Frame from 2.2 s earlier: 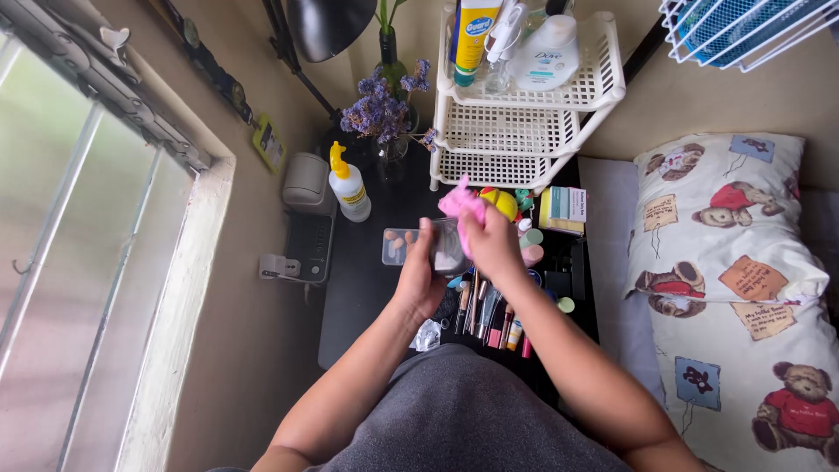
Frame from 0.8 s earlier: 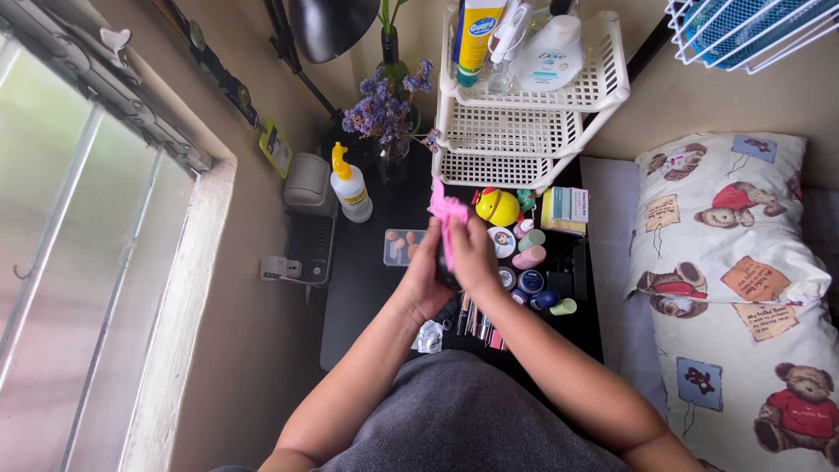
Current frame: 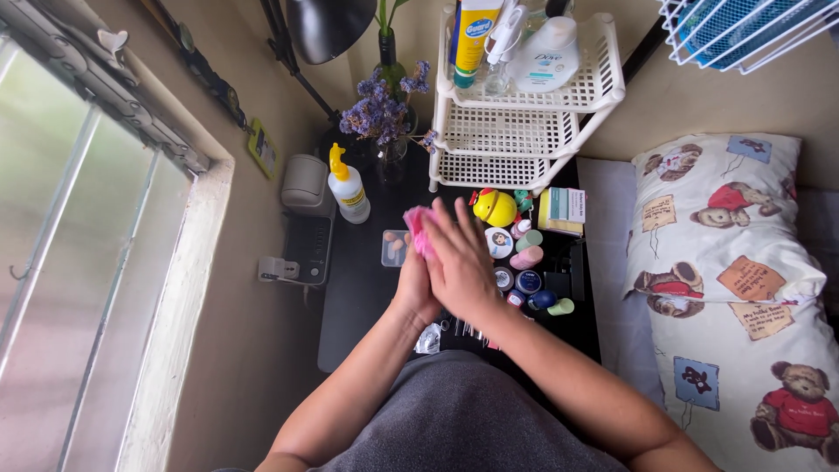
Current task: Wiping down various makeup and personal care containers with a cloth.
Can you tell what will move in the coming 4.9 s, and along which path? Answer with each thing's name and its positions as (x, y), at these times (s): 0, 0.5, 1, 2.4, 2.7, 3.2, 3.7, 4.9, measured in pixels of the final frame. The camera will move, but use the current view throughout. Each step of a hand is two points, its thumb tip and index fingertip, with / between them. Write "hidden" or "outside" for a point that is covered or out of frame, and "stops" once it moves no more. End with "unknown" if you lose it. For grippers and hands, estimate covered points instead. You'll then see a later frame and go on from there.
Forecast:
pink cloth: (418, 226) (471, 221) (446, 222) (473, 238) (460, 240) (463, 223) (453, 234) (427, 236)
dark translucent case: (438, 242) (437, 229) (429, 243) (432, 228) (443, 254) (446, 256) (443, 267) (429, 210)
left hand: (415, 230)/(449, 222) (453, 245)/(438, 218) (453, 247)/(441, 223) (441, 236)/(431, 214) (434, 225)/(454, 238) (436, 224)/(456, 245) (439, 231)/(453, 236) (412, 200)/(435, 215)
right hand: (430, 251)/(426, 214) (467, 221)/(467, 213) (445, 245)/(438, 224) (468, 233)/(471, 220) (467, 256)/(459, 232) (471, 239)/(460, 217) (460, 256)/(447, 242) (434, 257)/(424, 243)

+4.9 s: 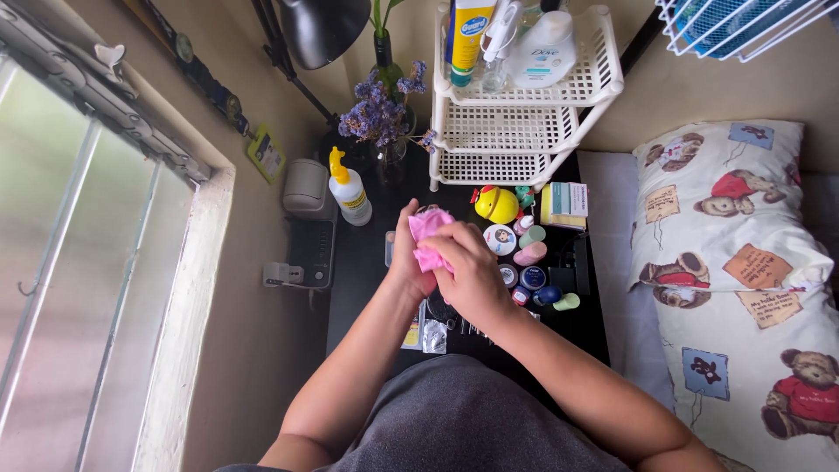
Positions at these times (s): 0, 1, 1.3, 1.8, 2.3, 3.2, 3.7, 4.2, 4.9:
pink cloth: (429, 239) (463, 232) (445, 229) (446, 230) (452, 235) (462, 219) (463, 213) (453, 220) (455, 216)
dark translucent case: (430, 212) (441, 238) (448, 231) (459, 218) (455, 231) (449, 251) (449, 249) (442, 252) (442, 251)
left hand: (412, 203)/(436, 217) (423, 214)/(433, 221) (429, 223)/(445, 231) (419, 223)/(454, 227) (446, 241)/(465, 237) (433, 239)/(453, 240) (433, 238)/(451, 238) (430, 233)/(449, 233) (428, 230)/(445, 231)
right hand: (436, 260)/(426, 246) (471, 248)/(462, 229) (455, 257)/(444, 233) (445, 269)/(433, 250) (468, 263)/(454, 247) (471, 238)/(465, 220) (468, 233)/(462, 214) (462, 248)/(452, 227) (464, 242)/(454, 220)

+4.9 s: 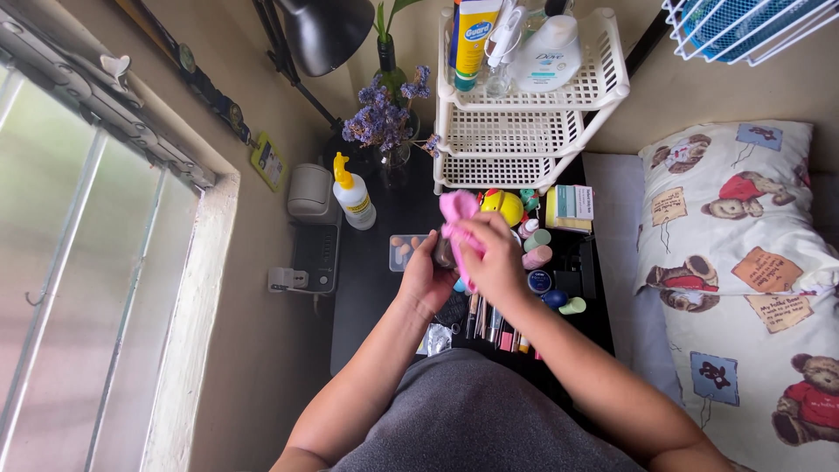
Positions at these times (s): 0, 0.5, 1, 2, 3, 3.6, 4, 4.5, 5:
pink cloth: (459, 219) (467, 214) (473, 216) (448, 224) (454, 245) (488, 272) (636, 177) (622, 88) (615, 83)
dark translucent case: (446, 253) (451, 247) (453, 247) (436, 253) (436, 251) (474, 238) (633, 111) (614, 40) (601, 41)
left hand: (432, 232)/(449, 233) (434, 232)/(451, 234) (436, 233)/(455, 235) (460, 257)/(443, 230) (427, 212)/(463, 220) (451, 212)/(458, 202) (457, 209)/(472, 189) (426, 241)/(444, 235) (404, 251)/(421, 248)
right hand: (468, 245)/(458, 223) (472, 234)/(469, 214) (478, 233)/(475, 213) (452, 253)/(442, 239) (459, 273)/(450, 245) (459, 277)/(484, 243) (628, 133)/(627, 133) (606, 50)/(640, 44) (589, 57)/(626, 58)

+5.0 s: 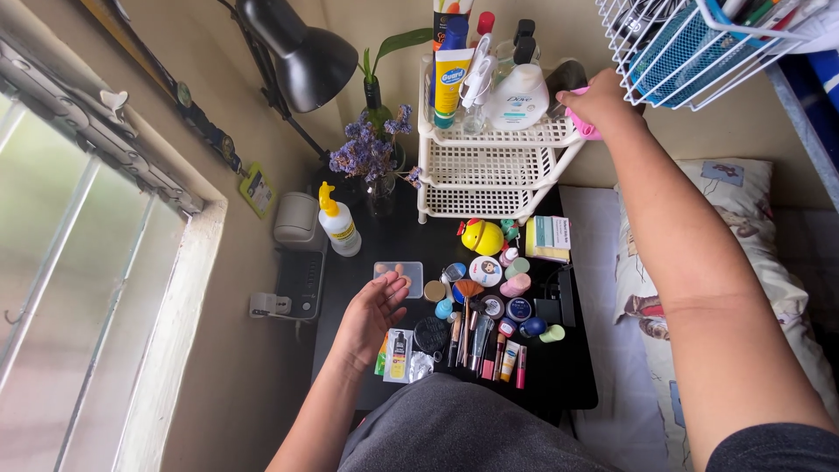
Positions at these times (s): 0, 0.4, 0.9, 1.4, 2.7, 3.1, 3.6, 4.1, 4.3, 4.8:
pink cloth: (582, 121) (595, 123) (577, 225) (499, 319) (411, 241) (408, 236) (421, 239) (433, 225) (400, 273) (389, 281)
dark translucent case: (565, 84) (566, 86) (550, 91) stops
clear plastic box of makeup sponges: (400, 278) (400, 278) (400, 278) (393, 272) (327, 318) (332, 315) (348, 316) (353, 312) (332, 298) (340, 290)
left hand: (381, 278)/(398, 275) (382, 276)/(400, 274) (368, 278)/(369, 275) (385, 305)/(384, 248) (378, 274)/(413, 259) (385, 272)/(417, 260) (390, 277)/(420, 262) (397, 278)/(417, 256) (386, 276)/(406, 252) (382, 272)/(410, 255)
right hand: (557, 97)/(592, 98) (566, 100)/(599, 106) (582, 196)/(580, 188) (501, 300)/(492, 291) (424, 254)/(408, 229) (419, 259)/(404, 228) (431, 253)/(423, 211) (437, 237)/(436, 203) (414, 299)/(406, 252) (408, 297)/(396, 258)

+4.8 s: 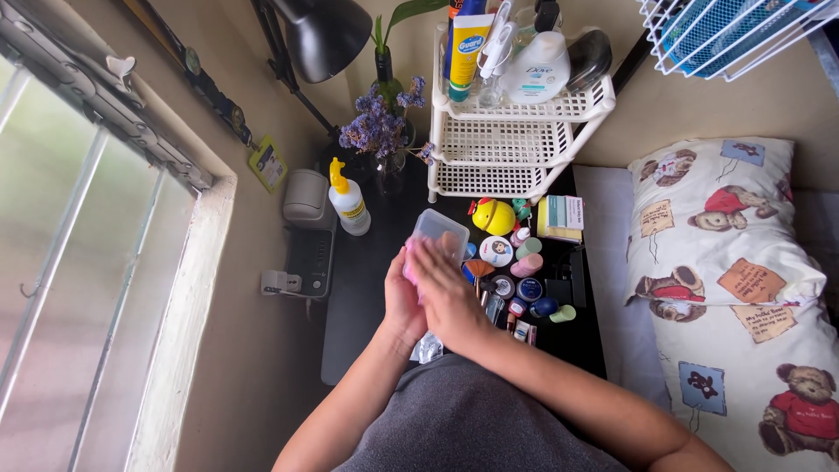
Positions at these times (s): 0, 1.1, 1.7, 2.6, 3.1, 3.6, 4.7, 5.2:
pink cloth: (413, 260) (462, 219) (432, 228) (410, 258) (477, 224) (463, 262) (467, 254) (488, 255)
clear plastic box of makeup sponges: (438, 244) (450, 265) (431, 277) (433, 249) (469, 272) (423, 243) (444, 272) (442, 265)
left hand: (404, 251)/(432, 234) (433, 256)/(447, 248) (434, 259)/(451, 261) (408, 250)/(439, 240) (434, 254)/(462, 258) (399, 248)/(408, 247) (444, 286)/(441, 261) (440, 276)/(425, 265)
right hand: (432, 276)/(421, 236) (457, 223)/(465, 201) (442, 256)/(429, 223) (422, 277)/(423, 236) (481, 213)/(477, 218) (464, 263)/(467, 240) (462, 246)/(461, 238) (479, 242)/(477, 232)

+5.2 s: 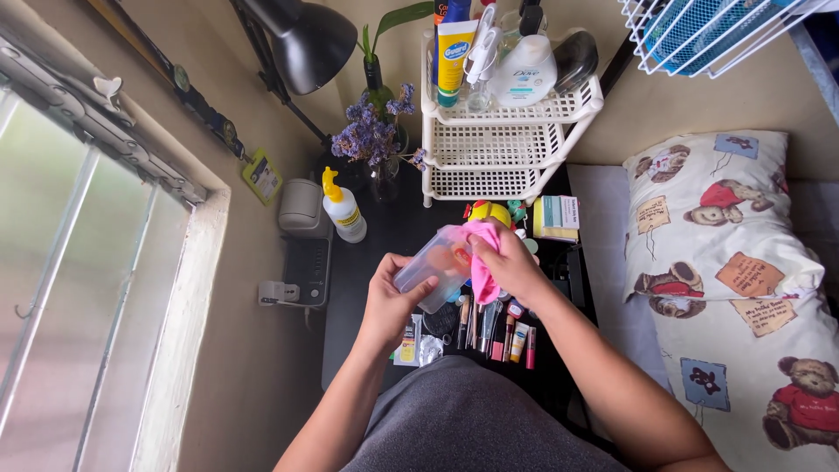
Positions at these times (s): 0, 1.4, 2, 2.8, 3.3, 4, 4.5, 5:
pink cloth: (481, 257) (453, 302) (636, 181) (625, 108) (612, 79) (564, 280) (525, 302) (529, 323)
dark translucent case: (574, 59) (574, 59) (574, 59) (589, 45) (576, 45) (564, 67) stops
clear plastic box of makeup sponges: (435, 269) (431, 267) (613, 123) (622, 54) (607, 42) (597, 63) stops
left hand: (434, 280)/(420, 269) (418, 257)/(448, 260) (566, 133)/(554, 126) (577, 56)/(573, 50) (575, 60)/(578, 48) (476, 239)/(473, 225) (485, 226)/(502, 206) (482, 224)/(494, 208)
right hand: (472, 245)/(470, 235) (442, 307)/(450, 285) (631, 150)/(630, 145) (630, 63)/(654, 54) (589, 82)/(625, 61) (576, 256)/(571, 256) (545, 280)/(531, 275) (551, 305)/(536, 298)

